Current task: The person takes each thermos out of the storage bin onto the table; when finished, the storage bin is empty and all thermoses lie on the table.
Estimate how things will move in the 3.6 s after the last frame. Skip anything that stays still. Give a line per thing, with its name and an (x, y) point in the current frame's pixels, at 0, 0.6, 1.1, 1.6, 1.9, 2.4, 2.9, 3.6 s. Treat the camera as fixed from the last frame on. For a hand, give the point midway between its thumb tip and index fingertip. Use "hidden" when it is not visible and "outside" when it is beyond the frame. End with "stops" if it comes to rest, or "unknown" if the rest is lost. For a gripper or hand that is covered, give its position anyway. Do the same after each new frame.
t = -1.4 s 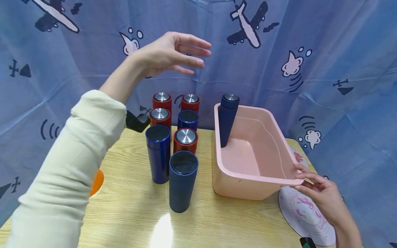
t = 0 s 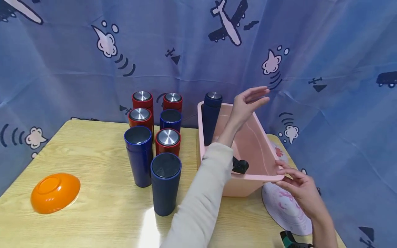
matte navy thermos with silver lid: (210, 117) (210, 117) (210, 117) (212, 114) (222, 111) (233, 124) (237, 128) (245, 125)
left hand: (272, 94) (234, 79) (221, 86) (223, 97) (232, 110) (246, 116) (255, 117) (261, 112)

